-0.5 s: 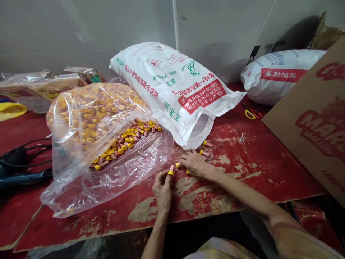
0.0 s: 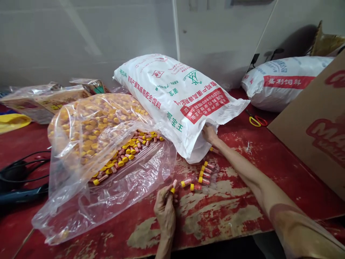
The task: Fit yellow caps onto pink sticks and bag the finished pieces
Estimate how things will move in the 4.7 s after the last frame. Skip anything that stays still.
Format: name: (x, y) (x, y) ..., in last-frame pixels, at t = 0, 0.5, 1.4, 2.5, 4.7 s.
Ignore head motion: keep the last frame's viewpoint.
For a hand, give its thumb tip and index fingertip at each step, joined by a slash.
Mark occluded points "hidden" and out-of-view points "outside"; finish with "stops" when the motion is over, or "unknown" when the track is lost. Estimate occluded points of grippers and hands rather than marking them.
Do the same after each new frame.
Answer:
left hand: (172, 191)/(171, 185) (175, 189)/(171, 184) (174, 191)/(167, 186) (216, 228)/(224, 215) unknown

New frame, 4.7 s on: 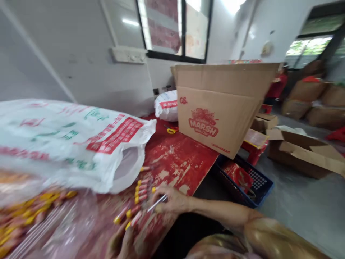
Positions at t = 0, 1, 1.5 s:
clear plastic tube: (157, 203) (175, 191) hidden
right hand: (154, 212)/(155, 206) (167, 198)/(171, 199) (178, 189)/(181, 189)

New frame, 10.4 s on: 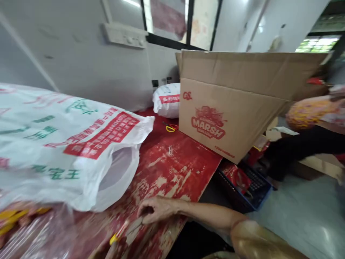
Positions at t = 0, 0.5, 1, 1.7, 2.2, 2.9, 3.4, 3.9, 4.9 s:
yellow-capped pink stick in clear tube: hidden hidden hidden hidden hidden hidden hidden (133, 208) (111, 221)
pink stick with yellow cap: (118, 234) (121, 245) outside outside (140, 248) (147, 231) (115, 258) (118, 252) (115, 236)
clear plastic tube: (134, 226) (134, 235) (142, 226) (137, 246) hidden hidden (128, 243) (130, 239) (126, 226)
left hand: (115, 243)/(110, 242) (126, 245)/(119, 247) outside outside (144, 258)/(143, 241) outside/(128, 250) outside outside/(118, 248) outside
right hand: (143, 224)/(139, 218) (144, 238)/(138, 222) (141, 238)/(143, 218) (141, 253)/(129, 252) (144, 245)/(148, 245) (146, 230)/(151, 228) (124, 203)/(123, 197) (136, 210)/(133, 205) (131, 194)/(128, 196)

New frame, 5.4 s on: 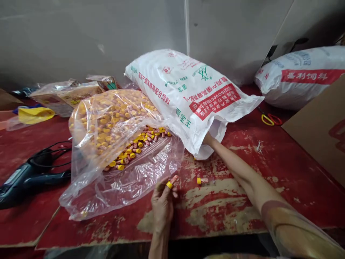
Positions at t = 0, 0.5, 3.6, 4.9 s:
pink stick with yellow cap: (172, 182) (204, 188) (184, 189) (217, 210)
left hand: (172, 186)/(168, 180) (203, 189)/(202, 185) (183, 192)/(181, 188) (215, 210)/(211, 203)
right hand: (193, 132)/(194, 130) (205, 141)/(205, 138) unknown

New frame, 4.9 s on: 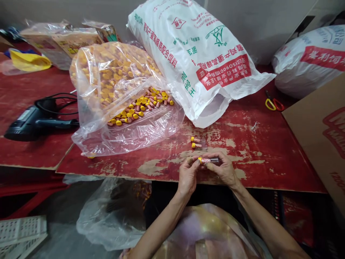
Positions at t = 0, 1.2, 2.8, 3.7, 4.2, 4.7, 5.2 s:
pink stick with yellow cap: (204, 160) (207, 134) (201, 132) stops
clear plastic tube: (214, 160) (212, 135) hidden hidden hidden hidden hidden
pink stick with yellow cap: hidden hidden (188, 151) (199, 152) (204, 158) (212, 154) (202, 139)
clear plastic tube: hidden hidden hidden (209, 153) (211, 161) hidden hidden
left hand: (202, 160)/(199, 158) (126, 120)/(129, 117) (188, 152)/(188, 149) (197, 154)/(195, 150) (202, 162)/(207, 155) (166, 142)/(171, 139) (123, 121)/(121, 123)
right hand: (207, 164)/(208, 159) (208, 135)/(208, 133) (194, 102)/(196, 99) (205, 156)/(207, 151) (205, 163)/(204, 158) (211, 156)/(217, 158) (207, 142)/(203, 138)

